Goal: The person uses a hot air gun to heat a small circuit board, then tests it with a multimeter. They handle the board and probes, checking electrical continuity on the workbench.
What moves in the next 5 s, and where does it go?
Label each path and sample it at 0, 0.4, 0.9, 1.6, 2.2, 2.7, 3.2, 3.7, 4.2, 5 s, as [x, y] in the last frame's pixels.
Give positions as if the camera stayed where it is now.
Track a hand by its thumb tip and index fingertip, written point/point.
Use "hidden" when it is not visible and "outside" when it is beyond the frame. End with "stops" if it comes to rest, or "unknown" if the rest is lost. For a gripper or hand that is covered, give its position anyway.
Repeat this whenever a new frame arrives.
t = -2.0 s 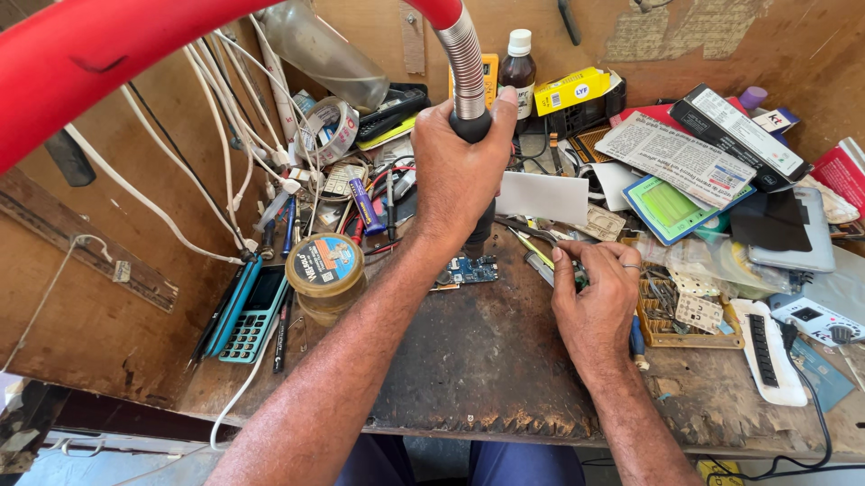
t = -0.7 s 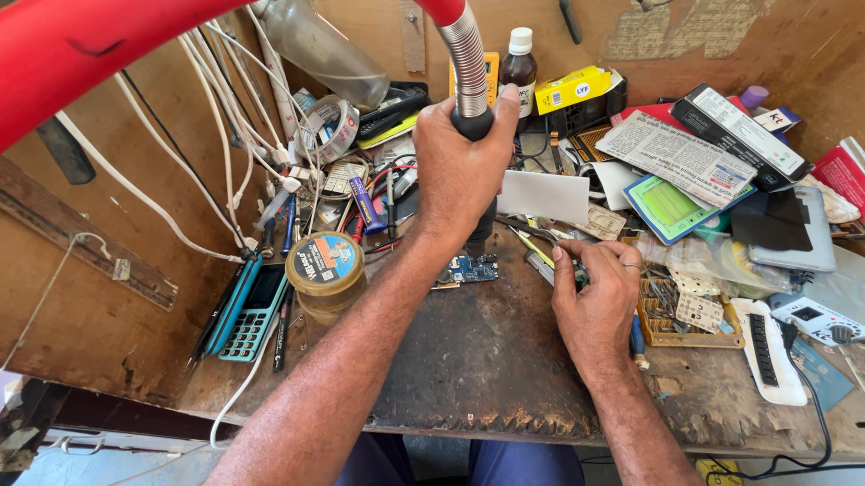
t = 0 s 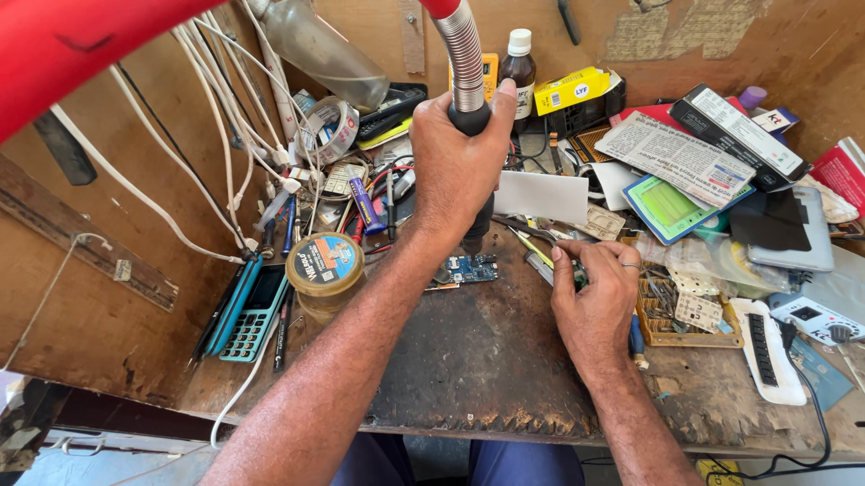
black hot air gun with red hose: [473, 163] [474, 165] [462, 148] [483, 139] [527, 146] [522, 143] [563, 206] [574, 212] [273, 234] outside
left hand: [515, 84]/[501, 134] [515, 86]/[505, 134] [496, 63]/[487, 124] [481, 70]/[485, 121] [475, 107]/[508, 83] [465, 105]/[502, 77] [542, 213]/[538, 144] [572, 357]/[567, 273] outside/[224, 392] outside
right hand: [557, 253]/[562, 247] [557, 253]/[561, 247] [557, 252]/[562, 246] [558, 255]/[563, 246] [557, 258]/[562, 247] [530, 273]/[524, 259] [594, 219]/[554, 218] [590, 219]/[553, 218] [260, 351]/[251, 277] [33, 437]/[37, 401]

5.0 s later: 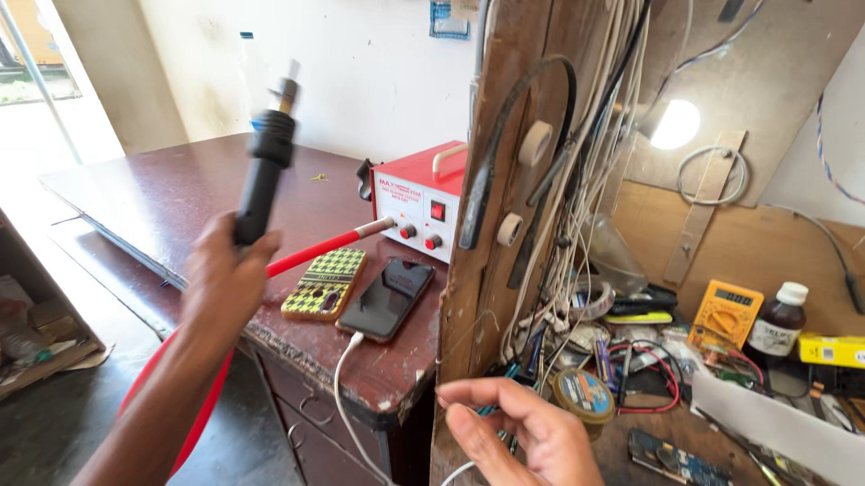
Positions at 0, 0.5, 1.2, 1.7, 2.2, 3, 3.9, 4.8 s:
black hot air gun with red hose: [266, 169] [362, 149] hidden hidden hidden hidden hidden hidden
small blue circuit board: [679, 462] [679, 462] [679, 462] [679, 462] [679, 462] [701, 456] [692, 446] [699, 466]
left hand: [275, 235]/[256, 233] [353, 186]/[339, 170] [436, 230]/[433, 205] [452, 389]/[449, 359] [516, 482]/[513, 442] [685, 471]/[687, 420] [710, 472]/[680, 442] [690, 478]/[688, 455]

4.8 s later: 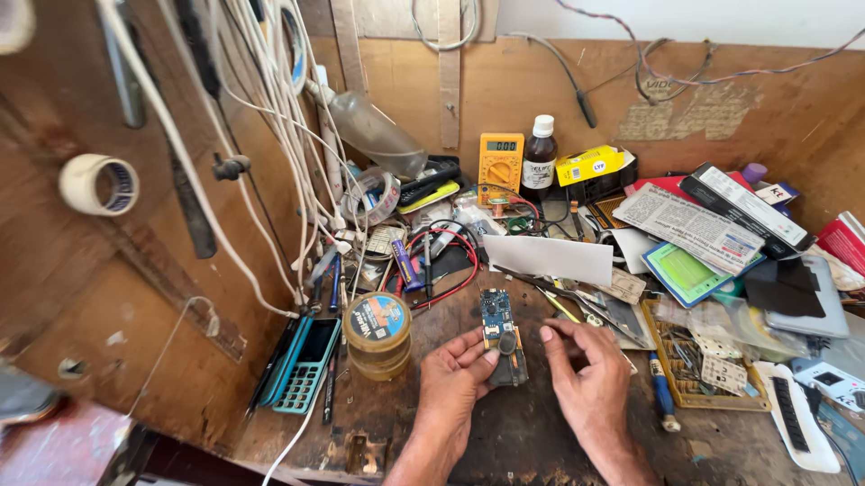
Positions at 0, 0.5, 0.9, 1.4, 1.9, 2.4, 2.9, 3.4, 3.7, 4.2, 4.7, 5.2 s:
small blue circuit board: [501, 336] [508, 317] [505, 314] [503, 316] stops
left hand: [494, 355]/[492, 330] [499, 334]/[502, 315] [499, 333]/[498, 311] [506, 339]/[499, 310] [512, 341]/[502, 311] [507, 338]/[502, 313] [493, 330]/[498, 316] [490, 330]/[499, 319] [492, 331]/[498, 317] [496, 335]/[497, 315] [495, 335]/[496, 319] [495, 335]/[492, 321]
right hand: [548, 334]/[552, 326] [532, 320]/[525, 315] [527, 317]/[524, 312] [525, 318]/[521, 311] [525, 317]/[521, 310] [527, 317]/[519, 311] [528, 320]/[519, 310] [526, 320]/[518, 310] [526, 320]/[518, 311] [526, 321]/[518, 312] [523, 320]/[520, 308] [510, 338]/[513, 321]

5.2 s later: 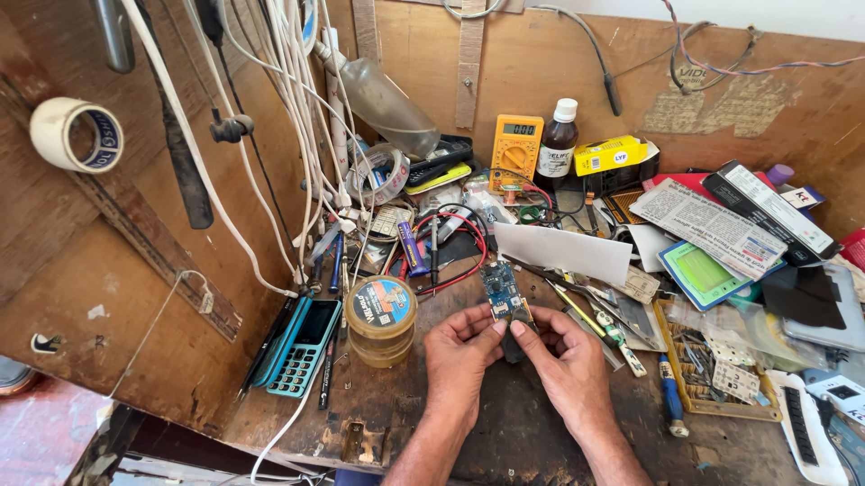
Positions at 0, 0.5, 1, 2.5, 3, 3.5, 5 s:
small blue circuit board: [508, 309] [501, 326] [501, 342] stops
purple tube with blue cap: [412, 248] [412, 248] hidden [409, 223] [460, 241] [406, 221] [461, 242]
left hand: [500, 325]/[497, 310] [503, 335]/[495, 330] [433, 216]/[433, 210] [418, 226]/[403, 214] [469, 227]/[461, 225] [404, 253]/[387, 226] [455, 259]/[461, 237]
right hand: [516, 328]/[519, 312] [518, 328]/[529, 312] [527, 299]/[531, 293] [530, 305]/[532, 303] [529, 306]/[532, 300] [540, 308]/[542, 304] [483, 232]/[482, 235]

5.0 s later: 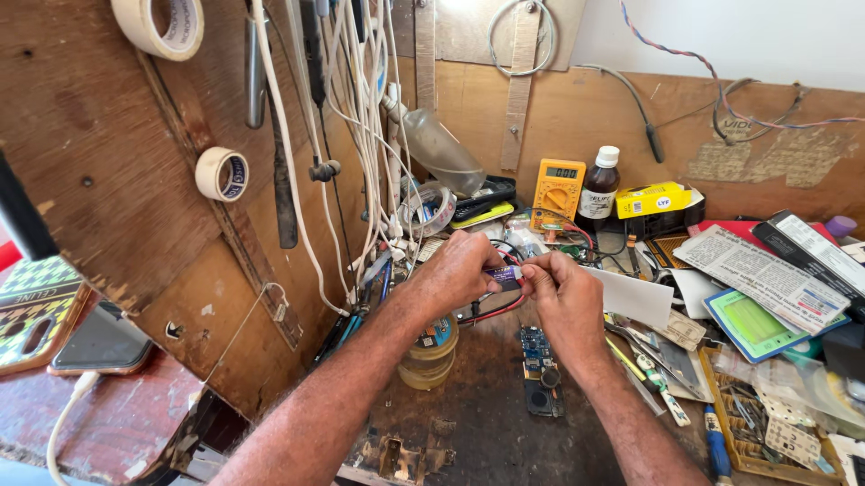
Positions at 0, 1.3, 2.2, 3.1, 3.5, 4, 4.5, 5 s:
purple tube with blue cap: [503, 275] [488, 276] [476, 269] [467, 272] hidden hidden hidden [389, 294]
red multimeter probe: [450, 288] [450, 288] [450, 288] [450, 288] [450, 288] [446, 286] [449, 288] [525, 255]
black multimeter probe: [479, 288] [479, 288] [479, 288] [479, 288] [479, 288] [443, 262] [449, 251] [537, 263]
left hand: [496, 291]/[503, 270] [478, 289]/[484, 266] [469, 287]/[473, 262] [462, 288]/[465, 263] [406, 256]/[410, 249] [390, 273]/[389, 264] [418, 264]/[407, 255] [513, 244]/[507, 241]
right hand: [525, 267]/[523, 270] [509, 265]/[515, 278] [498, 261]/[505, 276] [493, 264]/[495, 274] [465, 282]/[482, 285] [454, 283]/[469, 279] [448, 275]/[462, 283] [525, 254]/[527, 264]

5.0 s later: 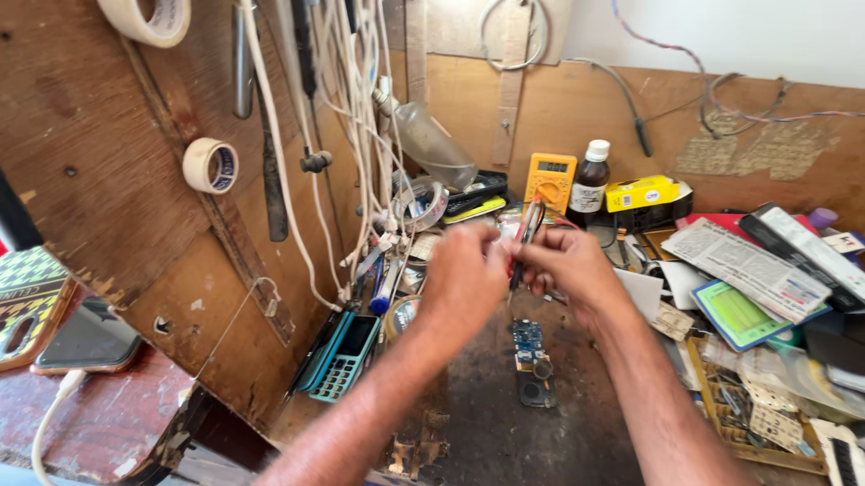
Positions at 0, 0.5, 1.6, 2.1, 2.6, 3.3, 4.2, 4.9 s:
red multimeter probe: [518, 246] [525, 272] [482, 312] stops
black multimeter probe: [526, 247] [545, 288] [561, 311] [575, 321] [575, 319] [577, 319] [586, 319] [585, 318]
left hand: [505, 237]/[499, 233] [526, 299]/[519, 277] [497, 322]/[490, 314] [498, 319]/[481, 306] [499, 317]/[482, 310] [500, 316]/[485, 308] stops
right hand: [517, 246]/[520, 257] [532, 289]/[526, 295] [549, 312]/[545, 302] [552, 319]/[554, 317] stops

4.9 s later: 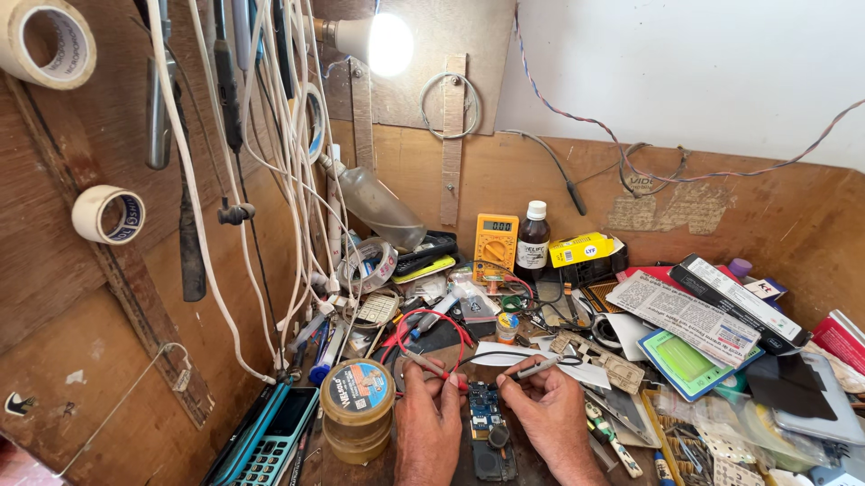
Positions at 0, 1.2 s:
red multimeter probe: [438, 370] [515, 350]
black multimeter probe: [531, 370] [534, 350]
left hand: [452, 377]/[438, 364] [479, 321]/[482, 322]
right hand: [502, 382]/[505, 381] [511, 365]/[510, 381]

